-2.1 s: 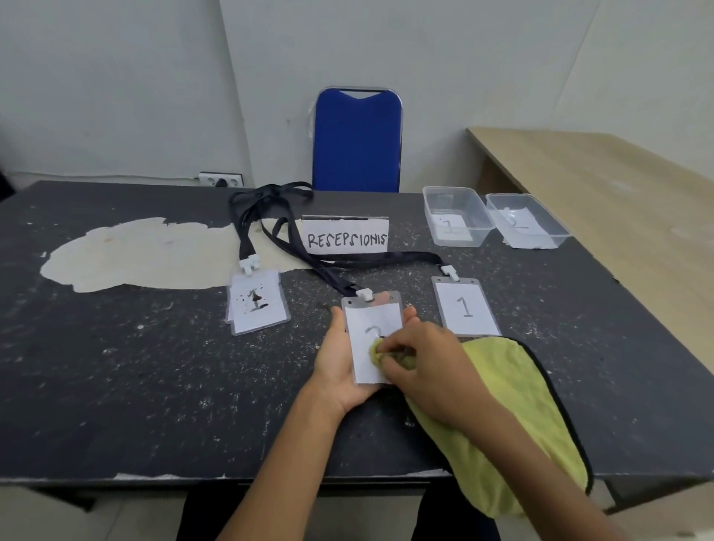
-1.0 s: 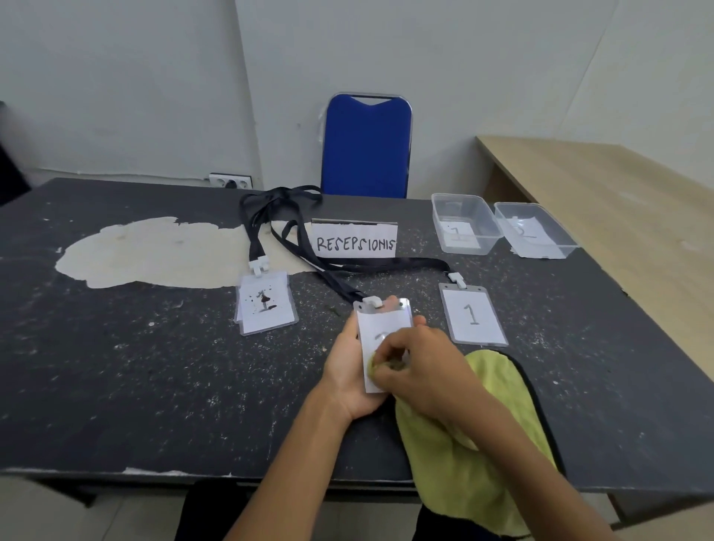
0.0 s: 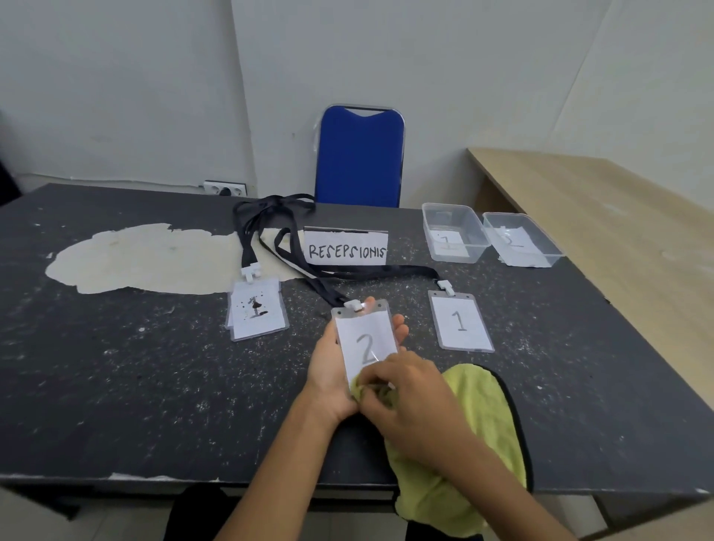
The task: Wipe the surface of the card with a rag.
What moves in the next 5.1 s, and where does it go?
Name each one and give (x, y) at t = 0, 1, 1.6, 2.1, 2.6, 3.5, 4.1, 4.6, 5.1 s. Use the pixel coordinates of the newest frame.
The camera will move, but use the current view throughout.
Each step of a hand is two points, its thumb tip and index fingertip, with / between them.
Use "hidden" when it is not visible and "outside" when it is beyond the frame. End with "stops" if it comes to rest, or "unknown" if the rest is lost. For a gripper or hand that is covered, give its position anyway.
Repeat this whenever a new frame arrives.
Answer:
yellow-green rag with black trim: (463, 441) (555, 442) (555, 439) (570, 432) (590, 404) (590, 404) (607, 415) (600, 429) (521, 433)
lanyard card marked 2: (367, 347) (370, 347) (373, 347) (382, 344) (461, 304) (521, 325) stops
left hand: (362, 310)/(387, 305) (330, 305)/(384, 303) (335, 306)/(384, 302) (365, 303)/(389, 298) (424, 259)/(457, 266) (484, 342)/(476, 301) (495, 347)/(483, 322) (528, 387)/(518, 355) (448, 364)/(451, 371)
right hand: (365, 390)/(359, 390) (560, 329)/(555, 331) (507, 407)/(520, 348) (538, 385)/(526, 341) (482, 301)/(476, 295) (545, 328)/(561, 344) (588, 398)/(604, 370) (540, 381)/(526, 350) (466, 393)/(476, 320)

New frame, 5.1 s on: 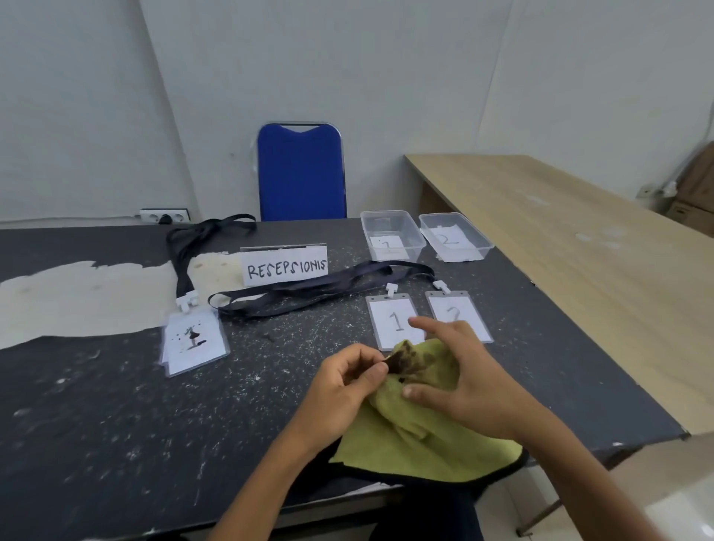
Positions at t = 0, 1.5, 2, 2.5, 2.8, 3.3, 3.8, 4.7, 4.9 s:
yellow-green rag with black trim: (424, 424) (335, 433) (243, 420) (196, 404) (194, 405) (196, 399) (193, 424) (319, 454) (311, 460)
lanyard card marked 1: (195, 339) (195, 339) (195, 339) (195, 339) (185, 337) (178, 336) (165, 355) (300, 368) (301, 371)
left hand: (385, 366)/(388, 372) (323, 374)/(340, 358) (173, 348)/(160, 332) (162, 348)/(160, 337) (148, 347)/(151, 336) (149, 341)/(142, 338) (120, 352)/(137, 358) (253, 335)/(318, 338) (251, 341)/(316, 342)
right hand: (400, 392)/(405, 319) (339, 386)/(353, 370) (244, 362)/(250, 352) (215, 346)/(224, 350) (210, 345)/(219, 349) (204, 342)/(212, 338) (205, 360)/(198, 351) (328, 387)/(360, 372) (338, 401)/(356, 393)

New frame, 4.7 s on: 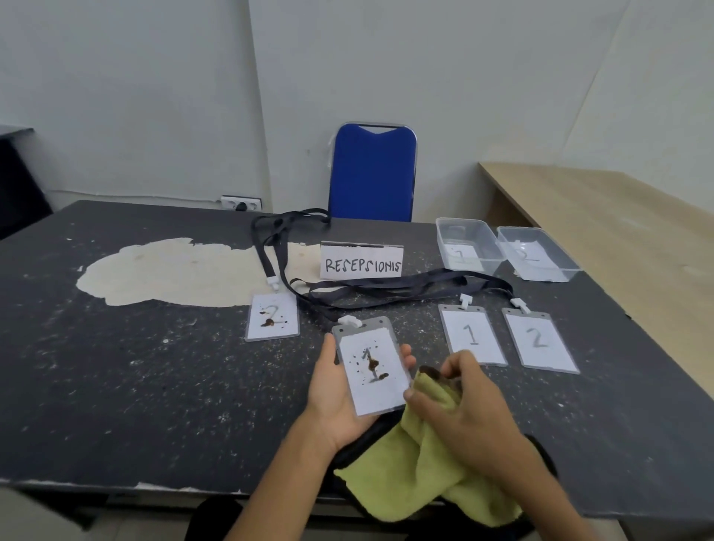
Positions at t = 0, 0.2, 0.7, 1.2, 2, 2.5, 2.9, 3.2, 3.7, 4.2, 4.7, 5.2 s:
yellow-green rag with black trim: (430, 457) (427, 464) (411, 413) (398, 431) (401, 446) (405, 453) (399, 444) (392, 415) (380, 430) (390, 458) (411, 450) (402, 454)
lanyard card marked 1: (373, 366) (373, 369) (368, 375) (370, 379) (369, 378) (375, 380) (371, 381) (364, 378) (359, 374) (377, 379) (378, 376) (370, 372)
left hand: (334, 326)/(394, 339) (332, 332)/(392, 343) (333, 336)/(395, 346) (337, 341)/(398, 353) (336, 341)/(397, 353) (335, 342)/(399, 351) (337, 344)/(397, 355) (344, 338)/(399, 350) (345, 339)/(399, 350) (346, 339)/(395, 348) (343, 338)/(397, 345) (334, 336)/(396, 345)
right hand: (408, 391)/(441, 381) (418, 406)/(438, 401) (385, 342)/(386, 324) (360, 372)/(364, 354) (364, 379)/(359, 367) (378, 385)/(380, 378) (369, 377)/(372, 374) (365, 351)/(367, 352) (350, 358)/(352, 356) (357, 382)/(357, 378) (385, 377)/(387, 378) (375, 380)/(379, 379)

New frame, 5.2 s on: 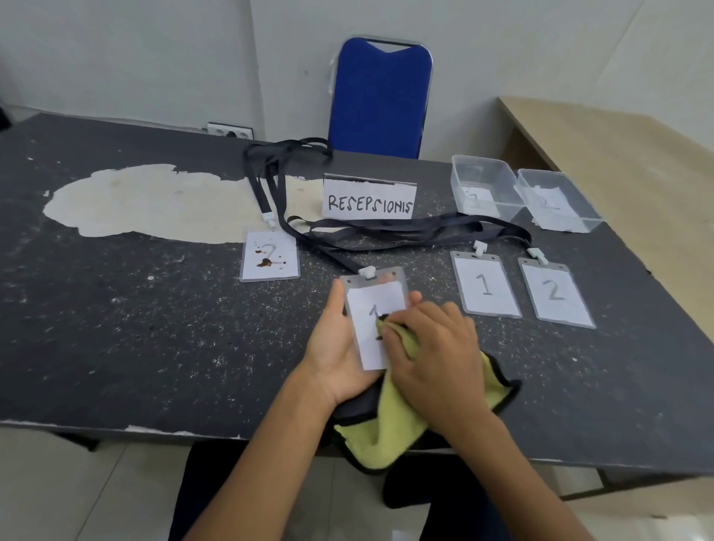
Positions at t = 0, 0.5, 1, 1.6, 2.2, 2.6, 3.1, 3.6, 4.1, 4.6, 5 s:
yellow-green rag with black trim: (411, 404) (394, 425) (395, 436) (437, 411) (437, 420) (424, 404) (417, 391) (424, 408) (431, 427) (515, 405) (474, 391)
lanyard card marked 1: (377, 319) (373, 320) (376, 326) (381, 321) (384, 327) (386, 327) (387, 328) (389, 328) (387, 327) (395, 323) (395, 321)
left hand: (340, 280)/(409, 292) (331, 281)/(401, 294) (336, 281)/(410, 302) (339, 280)/(409, 299) (343, 280)/(411, 297) (351, 280)/(412, 295) (358, 283)/(410, 293) (350, 279)/(407, 289) (344, 279)/(406, 284) (344, 273)/(412, 291) (349, 267)/(399, 280)
right hand: (385, 329)/(389, 328) (367, 349)/(368, 348) (361, 366)/(363, 364) (404, 338)/(406, 338) (398, 364)/(400, 359) (389, 329)/(389, 325) (388, 312)/(389, 307) (392, 343)/(389, 342) (402, 367)/(400, 367) (507, 335)/(508, 337) (478, 316)/(492, 330)

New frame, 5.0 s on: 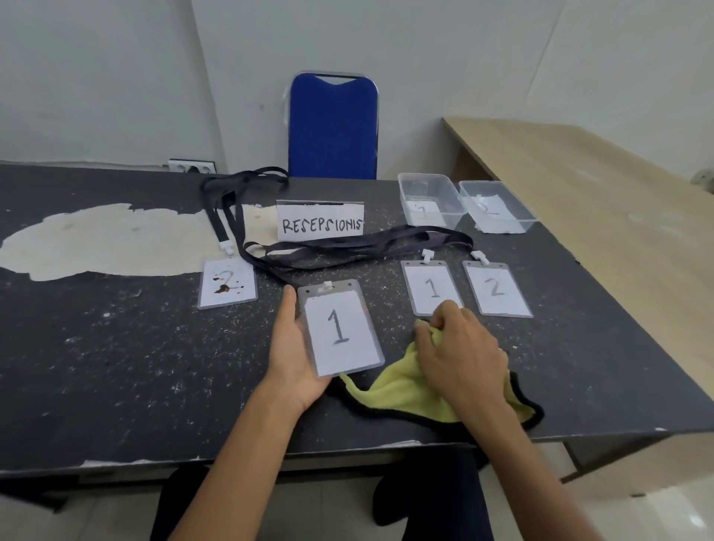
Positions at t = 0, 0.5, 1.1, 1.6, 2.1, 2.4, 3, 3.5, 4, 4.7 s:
lanyard card marked 1: (340, 328) (381, 289) (440, 262) (431, 279) stops
stained lanyard card marked 2: (228, 281) (228, 281) (228, 281) (228, 281) (228, 281) (228, 281) (228, 281) (228, 281) (228, 281) (254, 289)
left hand: (298, 284)/(347, 291) (364, 260)/(393, 263) (417, 269)/(435, 256) (411, 285)/(408, 284) (410, 279)/(408, 251) (410, 277)/(408, 253) (403, 268)/(404, 261) (276, 250)/(277, 239) (188, 275)/(201, 288) (205, 282)/(228, 283)
right hand: (420, 316)/(435, 328) (409, 285)/(407, 279) (459, 254)/(465, 242) (448, 274)/(452, 264) (448, 282)/(450, 282) (452, 283)/(452, 286) (451, 276)/(454, 282) (351, 252)/(349, 260) (264, 277)/(269, 289) (289, 279)/(275, 286)

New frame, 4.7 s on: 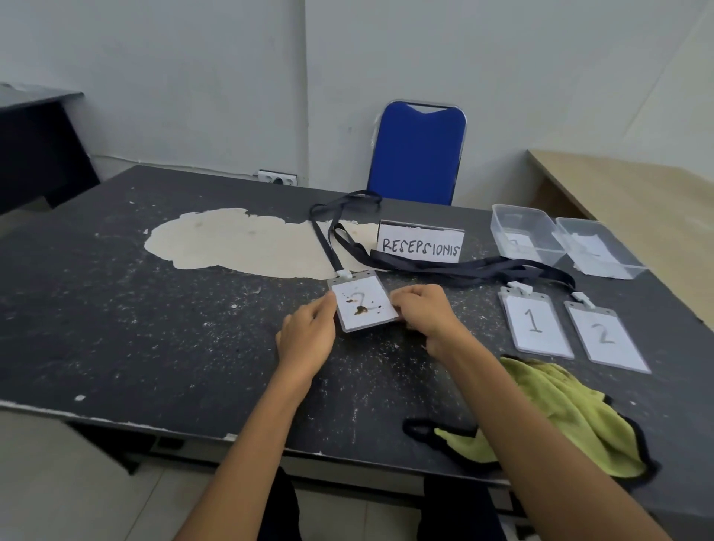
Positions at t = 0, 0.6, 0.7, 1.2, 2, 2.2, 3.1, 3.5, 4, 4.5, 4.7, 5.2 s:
yellow-green rag with black trim: (558, 422) (558, 422) (558, 422) (551, 425) (512, 386) (490, 408) (514, 420) (537, 386) (481, 415) (485, 421) (486, 419) (483, 409)
stained lanyard card marked 2: (364, 301) (413, 352) (414, 352) (431, 352) (420, 336) (418, 343) (413, 345) (419, 326) (416, 346) (425, 350) (425, 350) (442, 359)
left hand: (328, 289)/(340, 293) (389, 309)/(420, 321) (397, 303)/(432, 319) (423, 304)/(446, 314) (405, 285)/(440, 297) (399, 291)/(442, 306) (397, 296)/(434, 306) (401, 278)/(441, 285) (384, 292)/(440, 311) (384, 295)/(454, 322) (386, 296)/(453, 320) (417, 300)/(472, 330)
right hand: (396, 297)/(384, 301) (445, 352)/(440, 357) (447, 353)/(443, 355) (555, 424)/(569, 394) (493, 326)/(527, 342) (475, 404)/(504, 375) (507, 370)/(527, 400) (555, 302)/(572, 330) (466, 378)/(478, 351) (473, 393)/(472, 348) (477, 389)/(474, 347) (479, 344)/(464, 321)

